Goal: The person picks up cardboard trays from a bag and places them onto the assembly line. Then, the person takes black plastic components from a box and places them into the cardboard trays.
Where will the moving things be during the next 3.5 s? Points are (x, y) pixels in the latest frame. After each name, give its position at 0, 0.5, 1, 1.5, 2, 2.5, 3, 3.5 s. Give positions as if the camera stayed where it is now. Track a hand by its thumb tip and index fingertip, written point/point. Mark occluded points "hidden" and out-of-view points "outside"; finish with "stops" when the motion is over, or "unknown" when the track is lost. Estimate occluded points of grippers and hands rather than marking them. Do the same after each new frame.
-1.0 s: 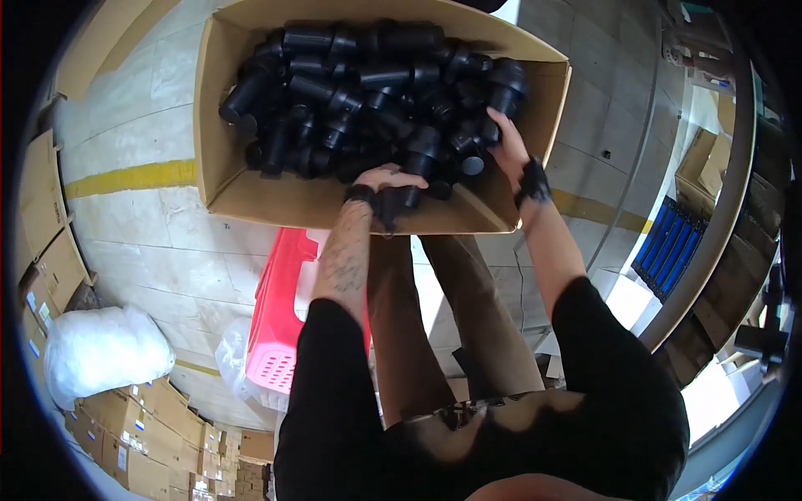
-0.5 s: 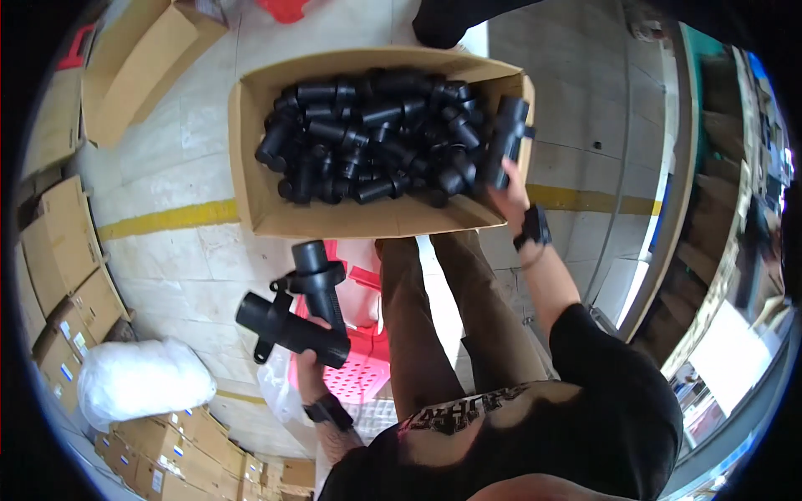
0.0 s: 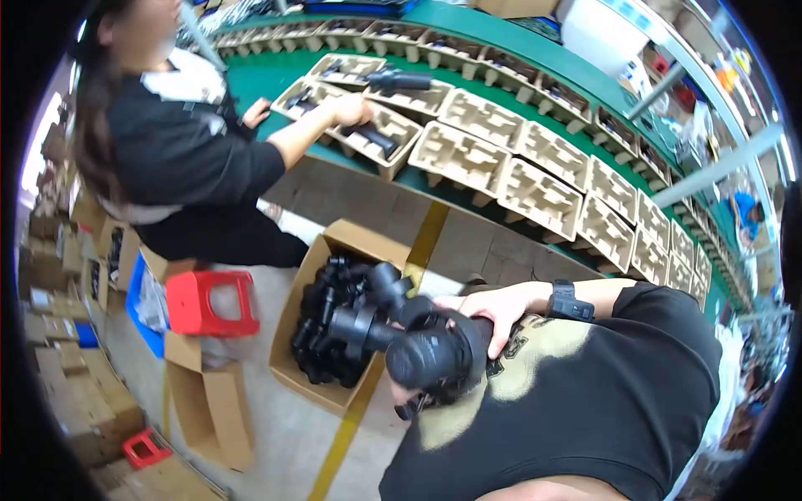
black plastic cylindrical component: (436, 354) (595, 299) (634, 238) (547, 152) (586, 136) stops
black plastic cylindrical component: hidden hidden (566, 277) (539, 260) (556, 216) (595, 187) (537, 200) hidden
black plastic cylindrical component: (392, 292) (568, 210) (577, 179) (544, 170) (561, 155) (526, 102) (498, 165) (546, 166)
black plastic cylindrical component: (363, 328) (542, 221) (543, 200) (510, 186) (533, 159) (502, 129) (479, 199) (522, 190)
left hand: (397, 364)/(403, 342) (550, 255)/(544, 244) (575, 224)/(566, 219) (524, 206)/(528, 204) (546, 171)/(547, 184) (529, 147)/(516, 133) (503, 213)/(486, 198) (532, 211)/(539, 197)
right hand: (489, 356)/(446, 339) (618, 322)/(577, 308) (637, 242)/(610, 205) (561, 166)/(552, 145) (594, 229)/(573, 192) (619, 195)/(620, 181) (558, 221)/(564, 214) (554, 187)/(528, 178)

